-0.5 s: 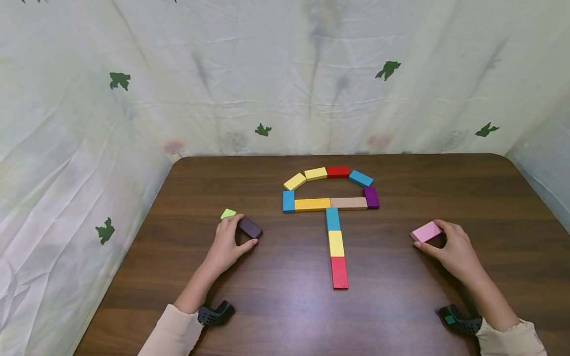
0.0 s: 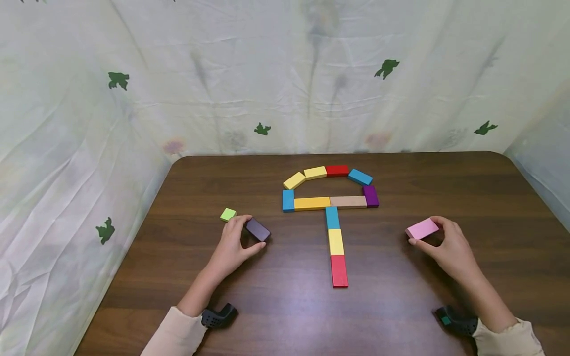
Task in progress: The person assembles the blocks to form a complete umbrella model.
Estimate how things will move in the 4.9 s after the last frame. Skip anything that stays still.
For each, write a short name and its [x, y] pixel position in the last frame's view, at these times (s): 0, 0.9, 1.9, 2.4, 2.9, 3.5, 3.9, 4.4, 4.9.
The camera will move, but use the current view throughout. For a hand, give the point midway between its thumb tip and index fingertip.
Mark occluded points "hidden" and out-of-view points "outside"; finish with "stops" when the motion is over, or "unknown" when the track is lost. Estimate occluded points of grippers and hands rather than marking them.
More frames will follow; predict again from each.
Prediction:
dark purple rectangular block: [258, 230] [281, 251] [298, 286] [301, 293] stops
pink rectangular block: [422, 229] [375, 258] [345, 305] [344, 311] [341, 311] [334, 307] stops
left hand: [250, 230] [273, 253] [290, 285] [292, 293] [293, 292] [293, 292] [294, 292] [294, 291] [296, 287]
right hand: [414, 230] [364, 260] [332, 307] [331, 313] [337, 308] [332, 303] [329, 302] [330, 299] [331, 291]

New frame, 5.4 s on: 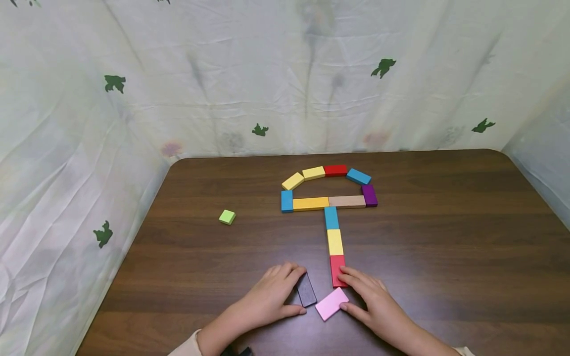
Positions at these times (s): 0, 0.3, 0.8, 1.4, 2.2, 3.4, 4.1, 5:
small lime green block: [227, 217] [227, 217] [227, 217] [227, 217] [227, 217] [227, 216] [233, 211] [287, 240]
left hand: [298, 288] [299, 288] [290, 271] [253, 230] [225, 218] [221, 216] [227, 212] [280, 242]

